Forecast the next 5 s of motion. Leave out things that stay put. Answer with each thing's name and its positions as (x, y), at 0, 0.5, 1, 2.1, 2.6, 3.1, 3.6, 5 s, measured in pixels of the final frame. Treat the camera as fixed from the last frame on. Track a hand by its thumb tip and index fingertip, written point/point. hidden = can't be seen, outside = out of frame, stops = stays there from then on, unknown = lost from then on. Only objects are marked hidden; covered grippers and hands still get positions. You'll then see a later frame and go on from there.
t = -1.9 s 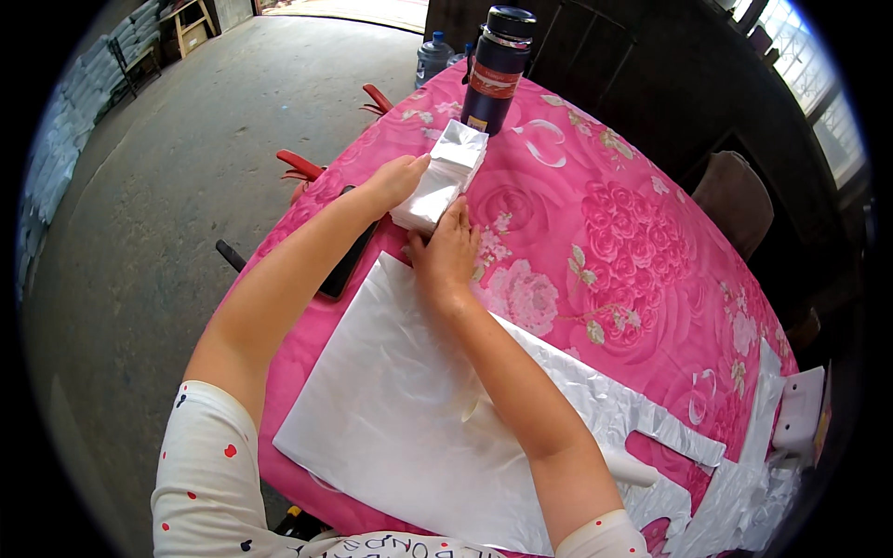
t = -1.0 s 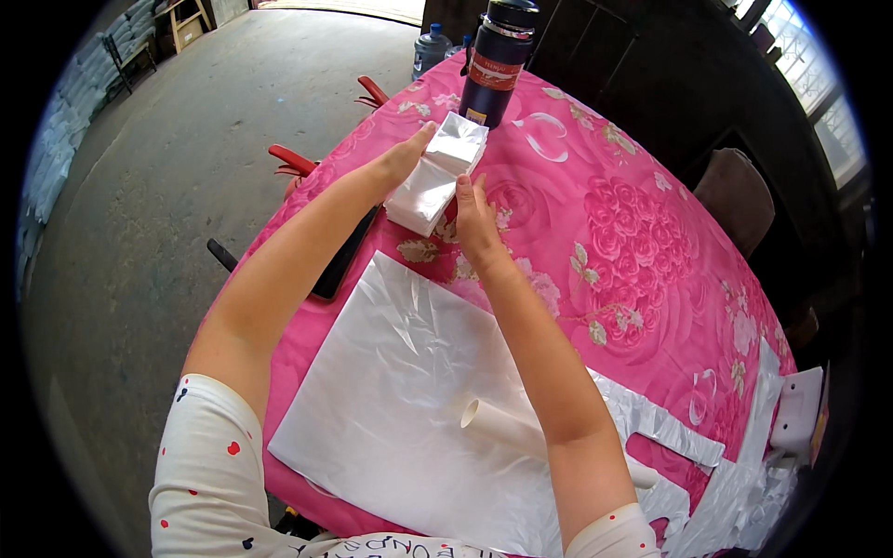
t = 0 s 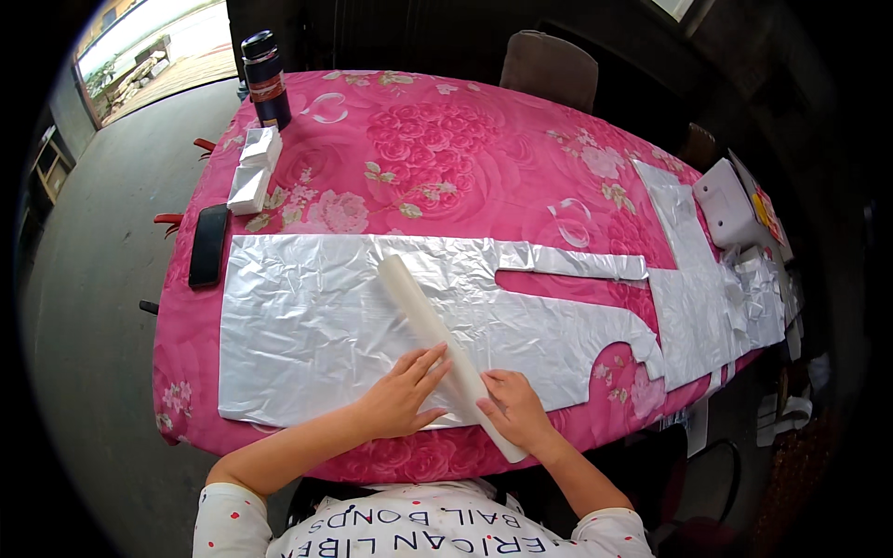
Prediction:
white plastic tube: (449, 356) (484, 362) (478, 364) (477, 365) (477, 365) (487, 370) (481, 375) (481, 375)
thin translucent plastic bag: (412, 328) (412, 328) (455, 330) (423, 325) (368, 320) (378, 325) (372, 324) (365, 330)
left hand: (437, 408)/(446, 363) (491, 406)/(496, 364) (487, 413)/(487, 381) (459, 379)/(458, 380) (268, 360)/(267, 355) (462, 371)/(469, 334) (460, 379)/(462, 335) (325, 342)/(283, 302)
right hand: (483, 398)/(489, 371) (613, 332)/(623, 316) (596, 337)/(602, 319) (464, 447)/(475, 423) (474, 461)/(497, 449) (485, 463)/(505, 455) (504, 253)/(491, 257) (487, 264)/(508, 236)

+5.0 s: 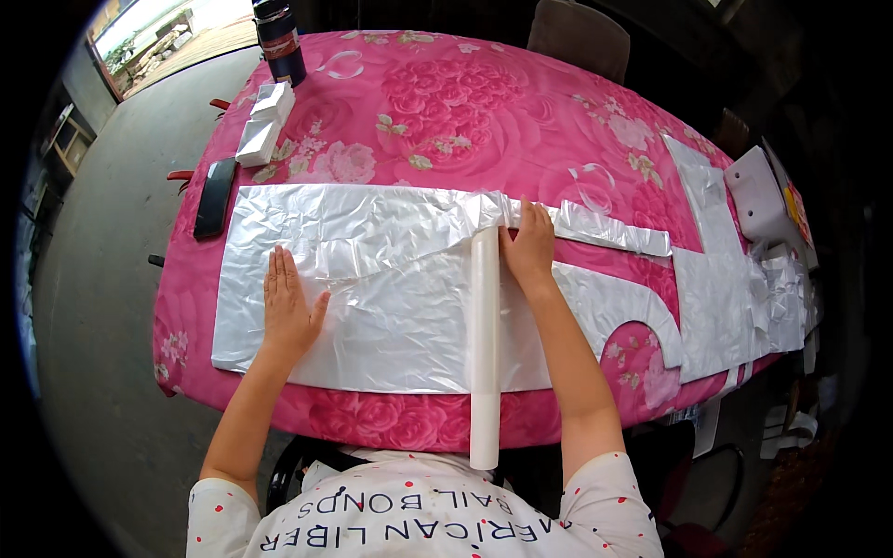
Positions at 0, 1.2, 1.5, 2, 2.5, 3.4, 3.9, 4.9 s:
white plastic tube: (484, 346) (460, 337) (352, 325) (276, 307) (254, 311) (352, 310) (355, 390) (350, 439)
thin translucent plastic bag: (377, 289) (395, 299) (332, 294) (272, 272) (251, 269) (359, 265) (382, 344) (505, 279)
left hand: (326, 293)/(286, 250) (411, 210)/(422, 220) (265, 285)/(291, 283) (263, 411)/(240, 380) (246, 432)/(274, 392) (325, 402)/(353, 391) (325, 440)/(346, 446) (315, 478)/(330, 465)
right hand: (504, 225)/(528, 198) (448, 384)/(438, 333) (338, 423)/(307, 380) (234, 332)/(222, 308) (230, 293)/(247, 267) (315, 334)/(330, 307) (437, 248)/(440, 240) (569, 209)/(568, 215)

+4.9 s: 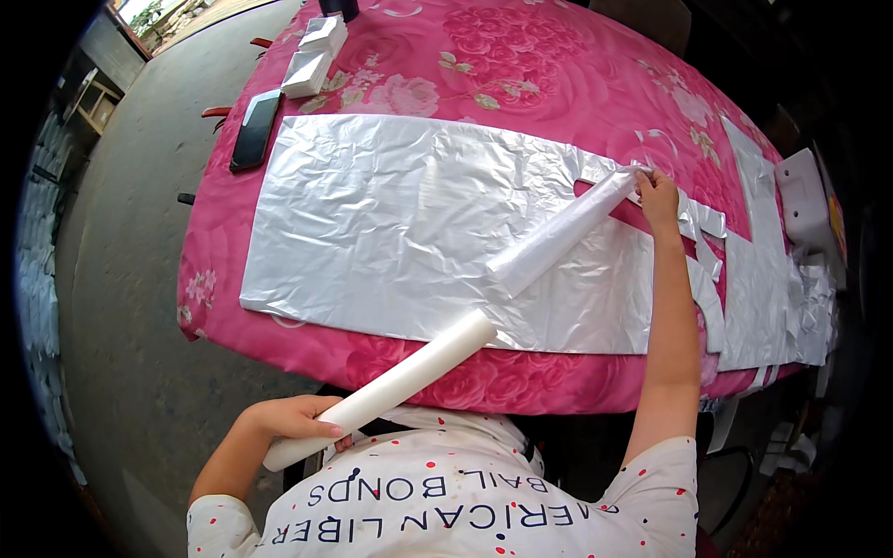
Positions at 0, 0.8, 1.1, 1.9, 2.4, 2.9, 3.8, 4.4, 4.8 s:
white plastic tube: (386, 392) (474, 272) (474, 272) (502, 320) (479, 171) stops
thin translucent plastic bag: (561, 234) (491, 239) (484, 240) (465, 265) (466, 270) (466, 286) (469, 263) (468, 254) (468, 249)
left hand: (344, 434)/(361, 420) (452, 384)/(471, 322) (464, 404)/(480, 340) (470, 413)/(493, 362) (461, 413)/(486, 378) (443, 404)/(460, 393) (452, 309)/(439, 266) (473, 327)/(465, 272) (447, 299)/(462, 264)
right hand: (631, 171)/(629, 177) (530, 165)/(530, 163) (510, 251)/(513, 212) (543, 334)/(532, 300) (511, 191)/(493, 160) (498, 337)/(470, 315) (488, 286)/(484, 290) (485, 291)/(495, 278) (496, 286)/(476, 260)

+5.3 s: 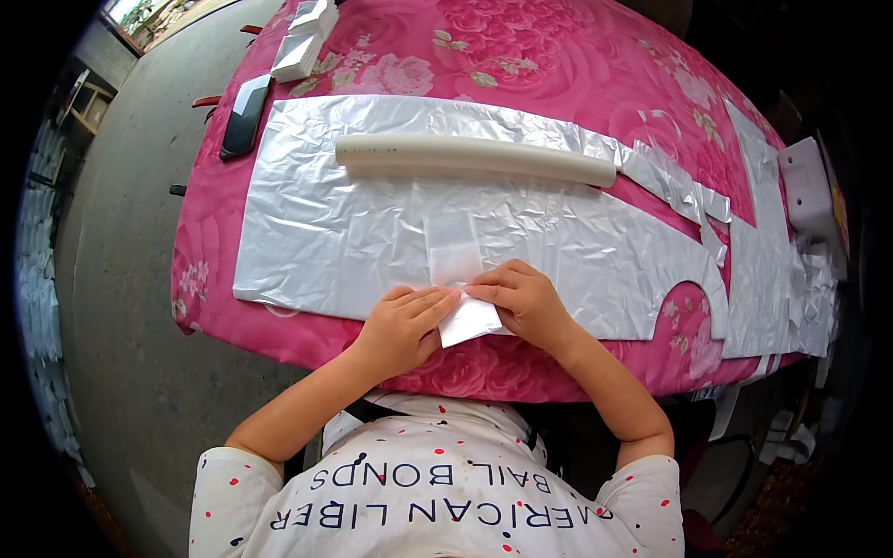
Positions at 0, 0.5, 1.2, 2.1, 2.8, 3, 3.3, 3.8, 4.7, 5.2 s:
white plastic tube: (476, 156) (476, 156) (476, 156) (476, 156) (476, 156) (476, 156) (476, 156) (499, 214) (548, 260) (552, 262)
thin translucent plastic bag: (460, 279) (450, 251) (461, 251) (350, 341) (388, 201) (495, 78) (506, 84) stops
thin translucent plastic bag: (416, 212) (416, 212) (416, 212) (416, 212) (416, 212) (416, 212) (416, 212) (416, 212) (559, 244) (628, 255)
left hand: (438, 324)/(457, 295) (431, 265)/(405, 216) (487, 301)/(454, 220) (363, 382)/(379, 385) (366, 387)/(372, 367) (379, 392)/(389, 376) (365, 374)/(375, 360) (484, 328)/(499, 274) (537, 369)/(554, 308) (547, 358)/(564, 308)
right hand: (486, 300)/(474, 291) (472, 248)/(481, 262) (475, 263)/(488, 264) (342, 360)/(334, 308) (415, 200)/(420, 192) (501, 75)/(502, 79) (518, 118)/(522, 106) (565, 305)/(572, 264) (708, 296)/(711, 289) (681, 293)/(691, 304)

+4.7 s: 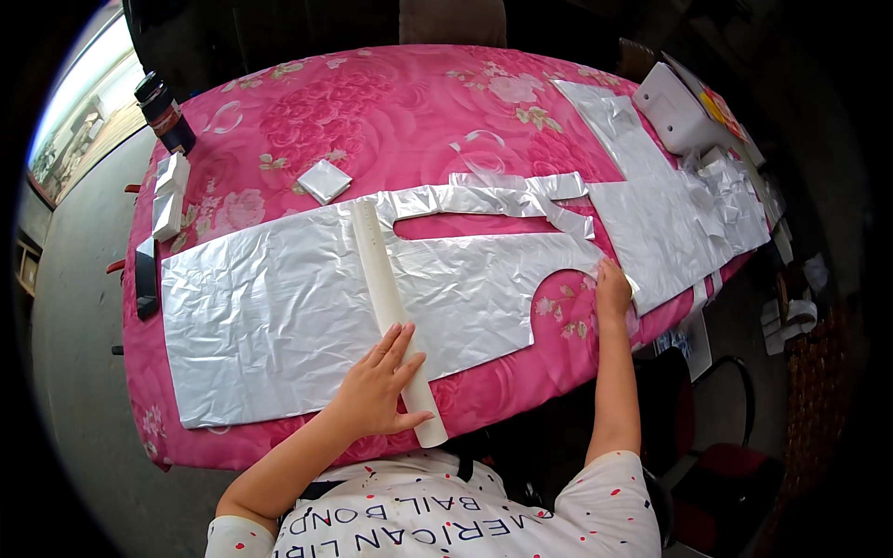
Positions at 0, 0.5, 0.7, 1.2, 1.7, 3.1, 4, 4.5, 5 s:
thin translucent plastic bag: (412, 300) (415, 298) (375, 311) (326, 318) (318, 320) (339, 315) (326, 315) (311, 316) (301, 314)
left hand: (429, 413)/(422, 357) (430, 401)/(427, 354) (405, 371)/(407, 346) (353, 379)/(357, 371) (373, 393)/(369, 381) (380, 378)/(381, 377) (308, 354)/(308, 357) (200, 351)/(193, 340) (389, 335)/(379, 292)
right hand: (602, 269)/(603, 261) (551, 287)/(566, 291) (434, 379)/(437, 361) (377, 419)/(367, 388) (373, 408)/(368, 386) (649, 278)/(653, 272) (420, 430)/(439, 405) (433, 434)/(448, 410) (432, 434)/(453, 418)

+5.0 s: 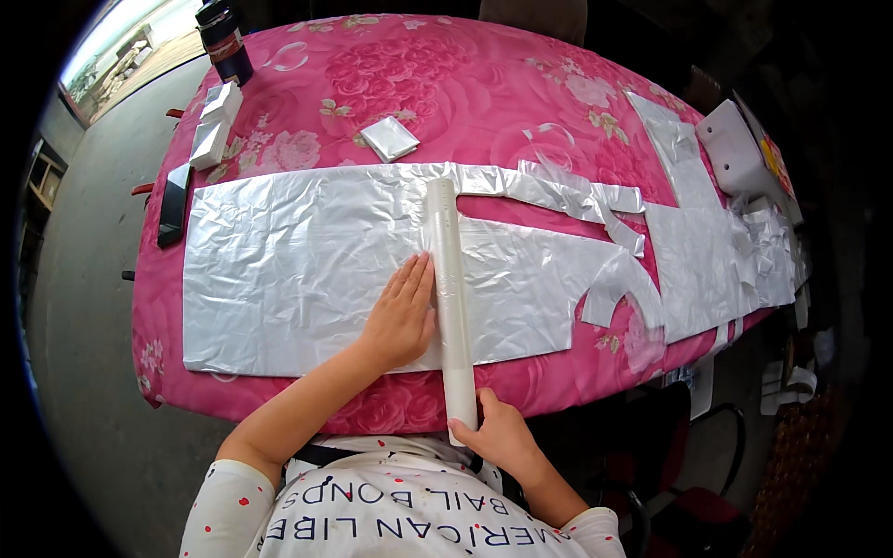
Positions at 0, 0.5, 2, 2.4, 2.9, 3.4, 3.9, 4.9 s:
white plastic tube: (451, 307) (449, 309) (449, 309) (449, 309) (449, 308) (319, 307) (270, 312) (251, 276)
thin translucent plastic bag: (349, 272) (346, 269) (328, 266) (302, 283) (346, 264) (289, 272) (262, 263) (241, 222)
left hand: (429, 311)/(429, 264) (430, 320)/(426, 270) (439, 313)/(435, 269) (412, 286)/(411, 247) (405, 185)/(423, 200) (254, 306)/(269, 300) (252, 398)/(245, 374) (228, 421)/(299, 411)
right hand: (452, 420)/(474, 407) (441, 233)/(452, 247) (225, 302)/(216, 274) (292, 318)/(272, 255) (474, 314)/(449, 280) (309, 371)/(284, 356) (264, 338)/(243, 310) (223, 278)/(214, 242)

